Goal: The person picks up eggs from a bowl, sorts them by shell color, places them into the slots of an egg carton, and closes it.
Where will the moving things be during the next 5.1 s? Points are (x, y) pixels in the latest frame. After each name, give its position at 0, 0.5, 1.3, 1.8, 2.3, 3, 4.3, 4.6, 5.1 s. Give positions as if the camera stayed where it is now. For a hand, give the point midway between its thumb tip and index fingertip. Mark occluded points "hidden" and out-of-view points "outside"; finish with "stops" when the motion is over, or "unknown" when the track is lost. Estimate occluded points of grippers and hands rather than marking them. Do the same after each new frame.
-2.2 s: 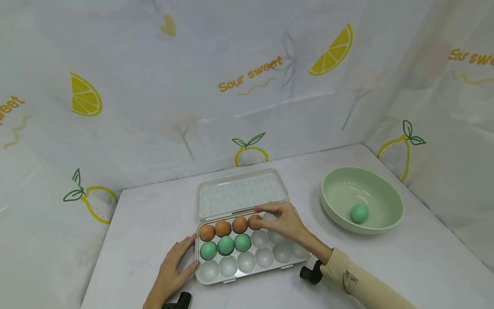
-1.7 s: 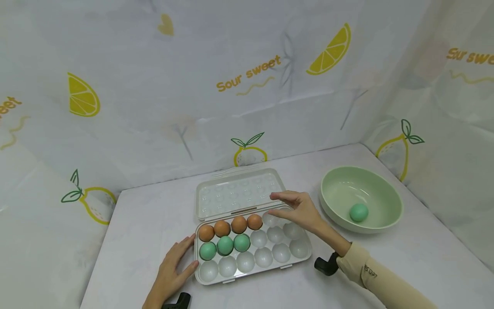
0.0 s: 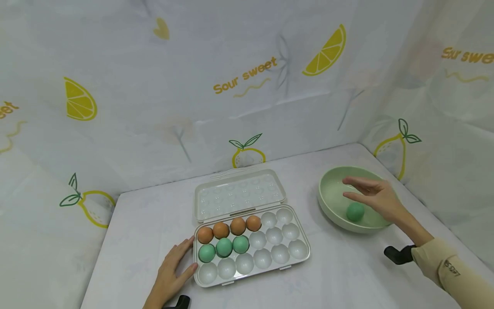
green egg: (355, 212) (355, 212) (353, 215) (353, 212) (348, 204) (339, 197) (288, 203) (279, 209) (268, 217)
right hand: (354, 189) (362, 201) (356, 219) (355, 214) (349, 207) (340, 200) (290, 205) (280, 213) (269, 219)

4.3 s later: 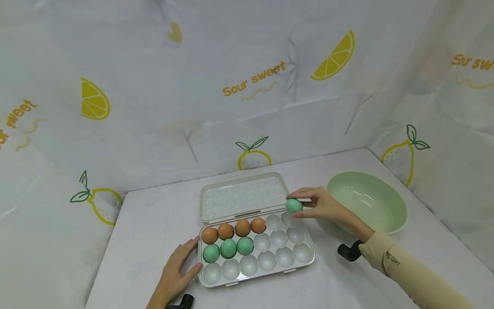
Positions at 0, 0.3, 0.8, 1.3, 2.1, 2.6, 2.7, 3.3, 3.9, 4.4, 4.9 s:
green egg: (294, 206) (284, 211) (274, 219) (262, 232) (262, 241) stops
left hand: (205, 252) (205, 253) (205, 253) (205, 252) (205, 252) (205, 252) (205, 252) (205, 252) (206, 227) stops
right hand: (296, 208) (285, 215) (274, 222) (263, 234) (263, 245) (273, 225) (281, 213) (301, 204) (298, 202) (300, 200) (303, 205)

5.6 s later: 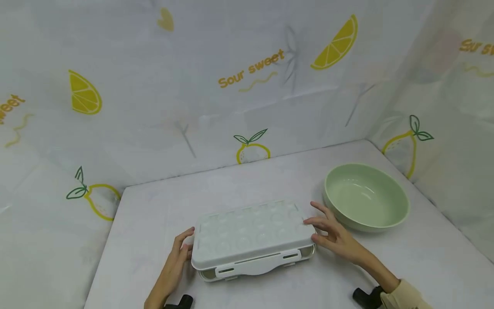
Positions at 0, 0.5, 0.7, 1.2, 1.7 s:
left hand: (197, 240) (215, 271) (219, 275) (224, 278) (224, 282)
right hand: (314, 232) (315, 246) (314, 250) (308, 261) (299, 253)

